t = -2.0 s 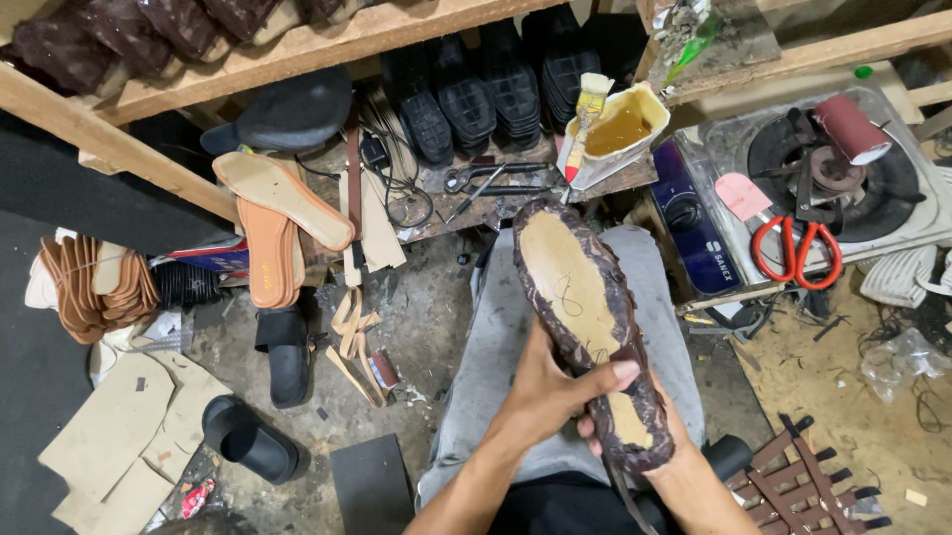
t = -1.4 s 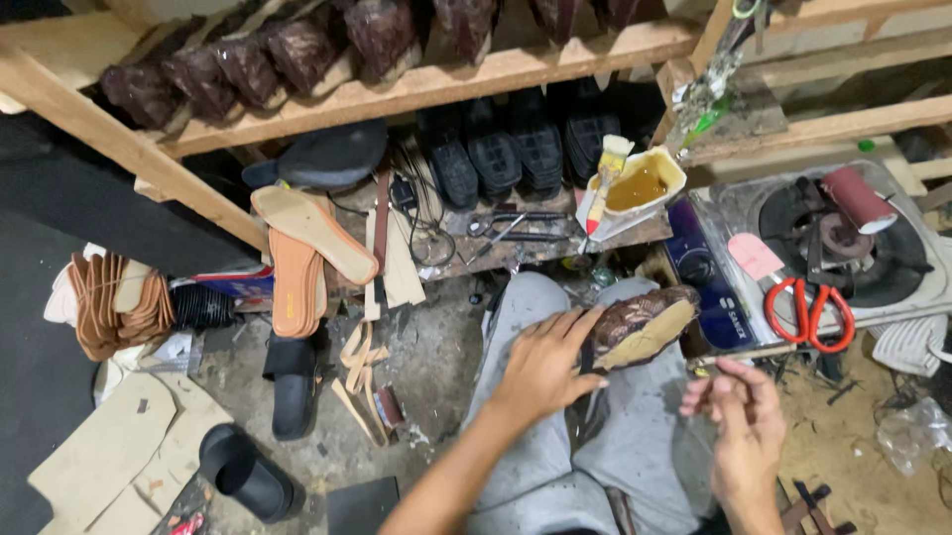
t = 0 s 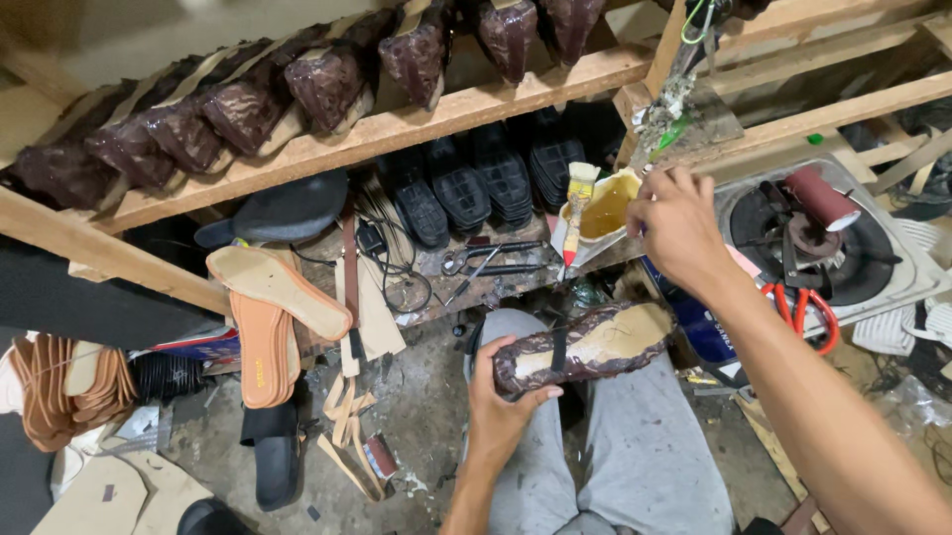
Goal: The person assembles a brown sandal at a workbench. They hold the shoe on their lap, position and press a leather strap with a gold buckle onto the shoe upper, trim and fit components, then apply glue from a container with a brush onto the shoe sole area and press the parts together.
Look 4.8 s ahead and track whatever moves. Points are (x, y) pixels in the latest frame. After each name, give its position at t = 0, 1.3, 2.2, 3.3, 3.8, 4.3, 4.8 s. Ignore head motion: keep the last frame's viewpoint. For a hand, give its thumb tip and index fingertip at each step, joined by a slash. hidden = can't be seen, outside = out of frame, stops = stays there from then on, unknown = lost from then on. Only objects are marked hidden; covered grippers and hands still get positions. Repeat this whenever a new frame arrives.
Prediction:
brown shoe on a last: (583, 348) (592, 361) (576, 359) (564, 457) (582, 473) (587, 468) (578, 445)
left hand: (559, 392)/(513, 342) (575, 410)/(527, 366) (557, 405)/(514, 354) (521, 395)/(524, 338) (534, 405)/(540, 346) (544, 401)/(539, 345) (526, 392)/(554, 365)
right hand: (648, 230)/(632, 233) (619, 415)/(580, 360) (632, 219)/(609, 218) (714, 504)/(600, 421) (642, 529)/(594, 447) (644, 505)/(597, 453) (639, 468)/(598, 415)

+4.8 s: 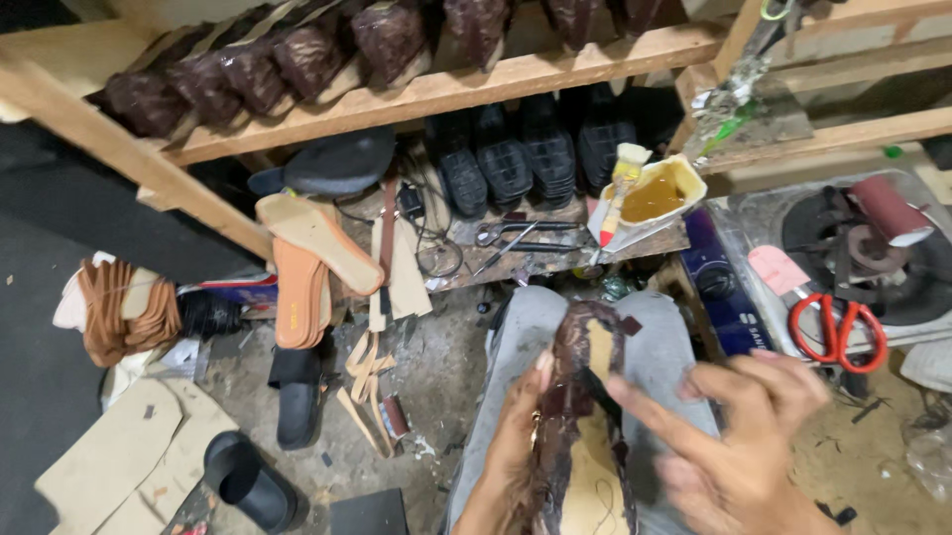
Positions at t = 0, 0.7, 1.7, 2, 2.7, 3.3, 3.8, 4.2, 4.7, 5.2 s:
brown shoe on a last: (585, 424) (596, 350) (607, 365) (607, 365) (607, 365) (616, 346) (606, 329) stops
beige cardboard strip: hidden hidden hidden (382, 270) (549, 322) (702, 311) (624, 334) (616, 328) (607, 324) (592, 326)
black-handled cobbler's hammer: hidden hidden hidden hidden hidden outside outside outside outside (649, 375)
left hand: (540, 364)/(572, 344) (538, 360)/(520, 310) (452, 348)/(472, 320) (416, 264)/(396, 255) (546, 359)/(539, 329) (513, 322)/(532, 311) (503, 320)/(529, 309) (540, 326)/(525, 309) (537, 317)/(517, 296) (540, 317)/(523, 300)
right hand: (641, 445)/(607, 390) (701, 281)/(699, 245) (735, 376)/(771, 341) (761, 382)/(801, 349) (645, 376)/(703, 308) (754, 315)/(834, 287) (660, 335)/(729, 297) (694, 345)/(800, 304) outside/(717, 489) (635, 396)/(666, 382)

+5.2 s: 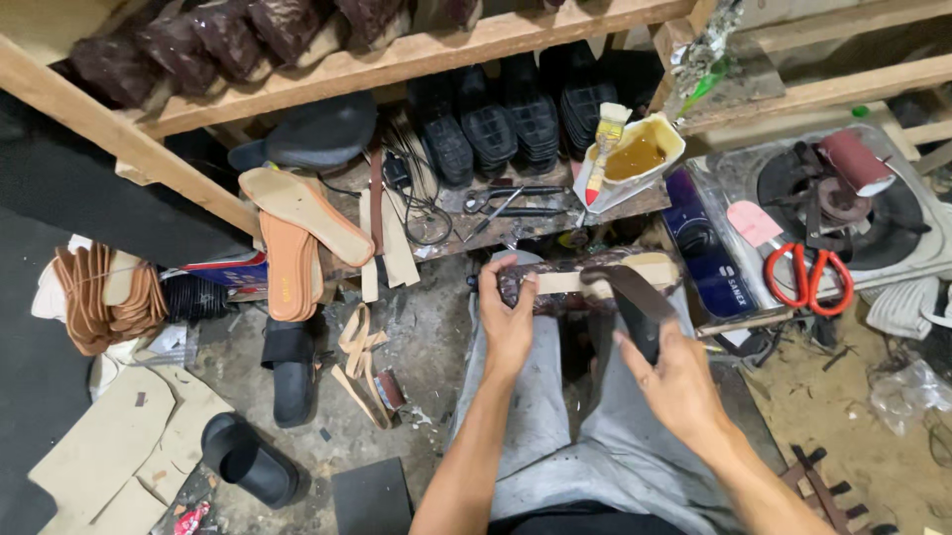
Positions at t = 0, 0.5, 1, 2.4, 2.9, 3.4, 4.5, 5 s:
beige cardboard strip: (580, 281) (582, 285) (585, 282) (563, 278) (581, 286) (589, 302) (593, 313) (580, 297)
black-handled cobbler's hammer: (637, 309) (645, 309) (647, 310) (597, 303) (783, 241) (808, 191) (802, 206) (802, 206)
yellow glue brush with red tip: (602, 153) (602, 153) (602, 153) (602, 153) (602, 153) (602, 153) (662, 127) (640, 124)
left hand: (531, 275)/(514, 259) (499, 274)/(517, 269) (525, 274)/(509, 265) (499, 262)/(517, 259) (511, 279)/(501, 271) (521, 309)/(503, 285) (562, 243)/(548, 202) (513, 307)/(499, 277)
right hand: (623, 342)/(651, 328) (611, 333)/(626, 306) (622, 338)/(634, 337) (581, 336)/(589, 330) (751, 275)/(774, 254) (773, 211)/(805, 162) (655, 142)/(652, 121) (654, 150)/(655, 140)

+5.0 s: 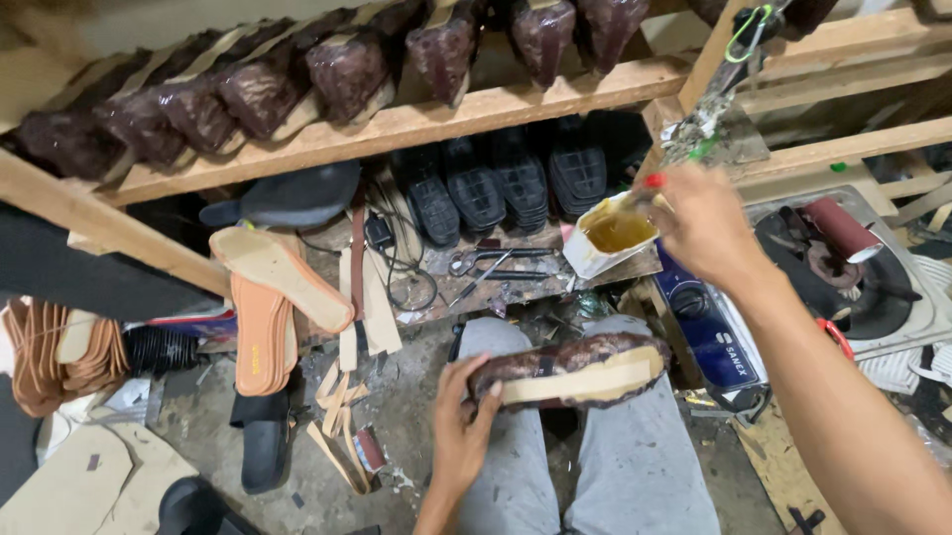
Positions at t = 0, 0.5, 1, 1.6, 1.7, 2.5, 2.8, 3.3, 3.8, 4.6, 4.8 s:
brown shoe on a last: (568, 373) (571, 381) (569, 390) (569, 392) (570, 391) (562, 387) (571, 380) (572, 375) (637, 372) outside outside
beige cardboard strip: (573, 383) (571, 379) (572, 393) (573, 395) (573, 394) (562, 388) (575, 380) (575, 373) (628, 363) hidden hidden
yellow glue brush with red tip: (632, 201) (804, 218) (686, 364) (683, 349) (635, 372) (623, 364) (650, 225) (631, 225) stops
left hand: (500, 391)/(486, 355) (540, 423)/(495, 367) (548, 436)/(504, 385) (551, 439)/(505, 385) (553, 437)/(508, 384) (545, 429)/(499, 376) (547, 426)/(503, 371) (542, 422)/(508, 363) (598, 443)/(549, 380) (488, 334)/(485, 300) (325, 274)/(303, 248)
right hand: (647, 224)/(648, 215) (759, 248)/(756, 224) (666, 372)/(675, 361) (654, 362)/(664, 350) (634, 379)/(639, 369) (628, 374)/(627, 353) (658, 230)/(640, 205) (664, 216)/(641, 173) (702, 497)/(802, 452) outside outside

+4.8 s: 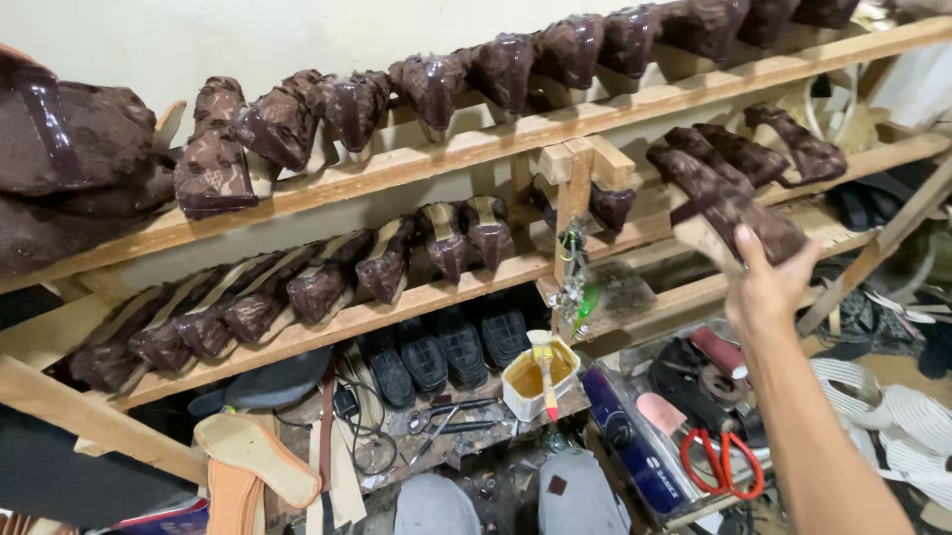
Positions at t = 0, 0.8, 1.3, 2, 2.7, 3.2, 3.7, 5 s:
brown shoe on a last: (724, 211) (655, 195) (655, 195) (655, 195) hidden hidden hidden hidden
brown shoe on a last: (705, 155) (705, 155) (707, 170) (773, 344) outside outside outside outside
brown leather strap with gold buckle: (326, 434) (326, 434) (326, 434) (326, 434) (326, 434) (326, 434) (326, 434) (319, 405)
left hand: (294, 456)/(276, 433) (329, 428)/(311, 406) (353, 439)/(333, 417) outside outside/(479, 500) outside outside (320, 429)/(311, 423)
right hand: (743, 238)/(795, 223) (638, 216)/(715, 167) (714, 198)/(815, 171) (831, 418)/(860, 396) outside outside outside outside/(650, 510)

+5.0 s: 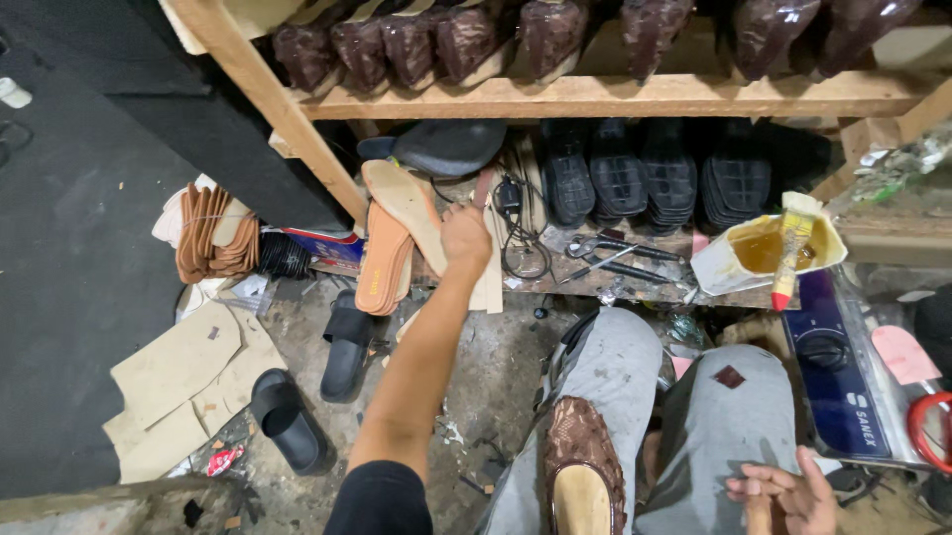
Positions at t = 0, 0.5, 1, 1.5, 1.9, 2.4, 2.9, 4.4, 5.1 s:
brown shoe on a last: (582, 468) (582, 468) (582, 468) (582, 468) (582, 468) (582, 468) (582, 468) outside outside
brown leather strap with gold buckle: (480, 193) (487, 209) (537, 287) (573, 365) (556, 391) (528, 445) (637, 513) outside outside
left hand: (480, 216)/(472, 208) (489, 216)/(488, 210) (570, 328)/(533, 268) (580, 403)/(581, 388) (571, 417)/(554, 376) (561, 464)/(565, 410) outside outside outside
right hand: (766, 487)/(809, 442) (747, 473)/(790, 442) (748, 448)/(765, 407) (705, 446)/(701, 390) (659, 516)/(664, 421) outside/(641, 447) (711, 493)/(708, 443) outside outside

